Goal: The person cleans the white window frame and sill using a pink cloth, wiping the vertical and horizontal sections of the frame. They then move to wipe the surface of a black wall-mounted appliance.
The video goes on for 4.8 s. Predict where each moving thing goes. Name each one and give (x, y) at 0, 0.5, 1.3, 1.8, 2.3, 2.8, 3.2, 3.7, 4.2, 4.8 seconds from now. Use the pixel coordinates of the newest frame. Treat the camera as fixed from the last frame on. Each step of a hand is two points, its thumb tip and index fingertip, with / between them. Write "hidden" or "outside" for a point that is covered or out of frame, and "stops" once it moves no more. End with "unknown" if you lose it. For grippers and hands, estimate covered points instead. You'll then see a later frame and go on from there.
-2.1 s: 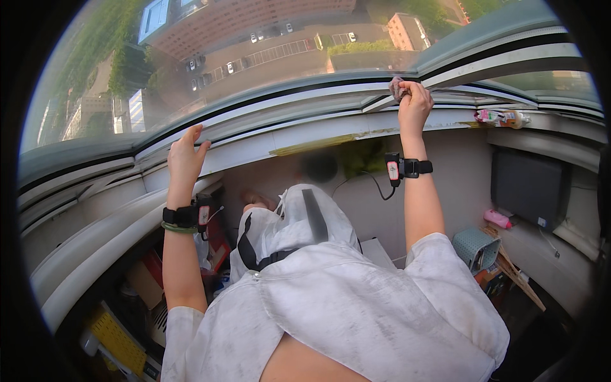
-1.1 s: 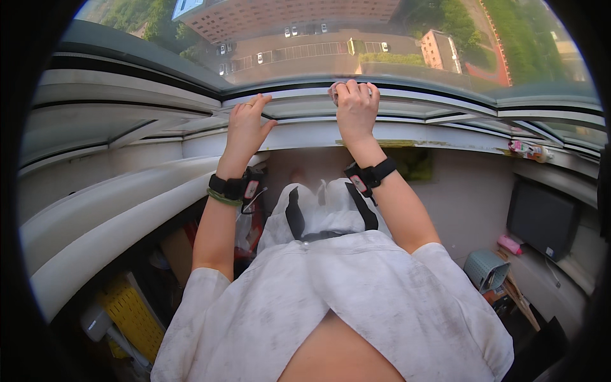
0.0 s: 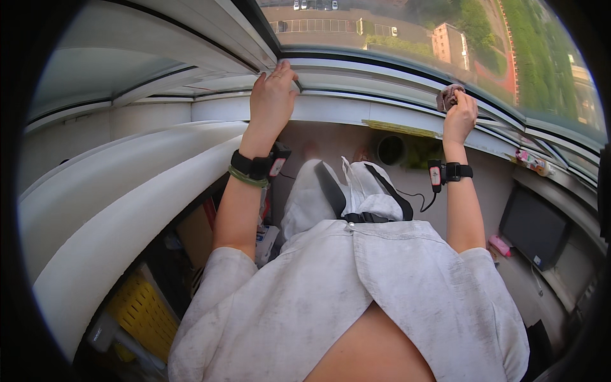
pink cloth: (449, 97) (327, 69) (370, 90) (389, 76) (374, 65) (480, 105) (497, 113) (501, 116) (424, 152) (461, 280)
left hand: (294, 91)/(292, 74) (285, 90)/(286, 64) (347, 88)/(344, 81) (387, 86)/(386, 77) (325, 89)/(323, 69) (313, 90)/(317, 64) (304, 83)/(307, 61) (289, 92)/(294, 66) (295, 85)/(301, 54) (473, 190)/(479, 183)
right hand: (456, 101)/(455, 90) (336, 73)/(336, 69) (406, 87)/(413, 91) (402, 73)/(386, 71) (356, 76)/(359, 63) (461, 98)/(462, 95) (488, 111)/(488, 107) (493, 115)/(494, 112) (442, 146)/(441, 139) (465, 288)/(466, 283)

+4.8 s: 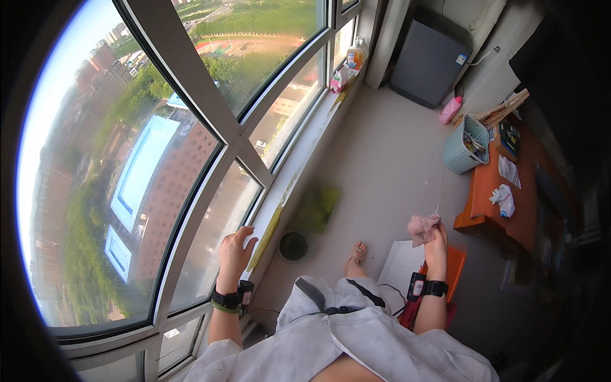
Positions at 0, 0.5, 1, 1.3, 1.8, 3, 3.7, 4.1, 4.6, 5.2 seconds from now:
pink cloth: (422, 228) (471, 179) (489, 128) (491, 119) (484, 77) (454, 40) (432, 29) (457, 41) (453, 44) (438, 36)
left hand: (257, 241)/(251, 231) (365, 181)/(357, 163) (398, 114)/(392, 104) (408, 77)/(405, 68) (424, 56)/(419, 49) (420, 28)/(418, 23) (419, 25)/(419, 22) (419, 24)/(419, 22) (418, 21)/(419, 21) (423, 9)/(424, 7)
right hand: (435, 223)/(431, 218) (481, 175)/(477, 170) (497, 123)/(494, 121) (499, 115)/(496, 115) (490, 76)/(487, 76) (447, 40)/(452, 37) (430, 33)/(431, 28) (448, 42)/(455, 39) (449, 48)/(450, 43) (436, 40)/(435, 35)

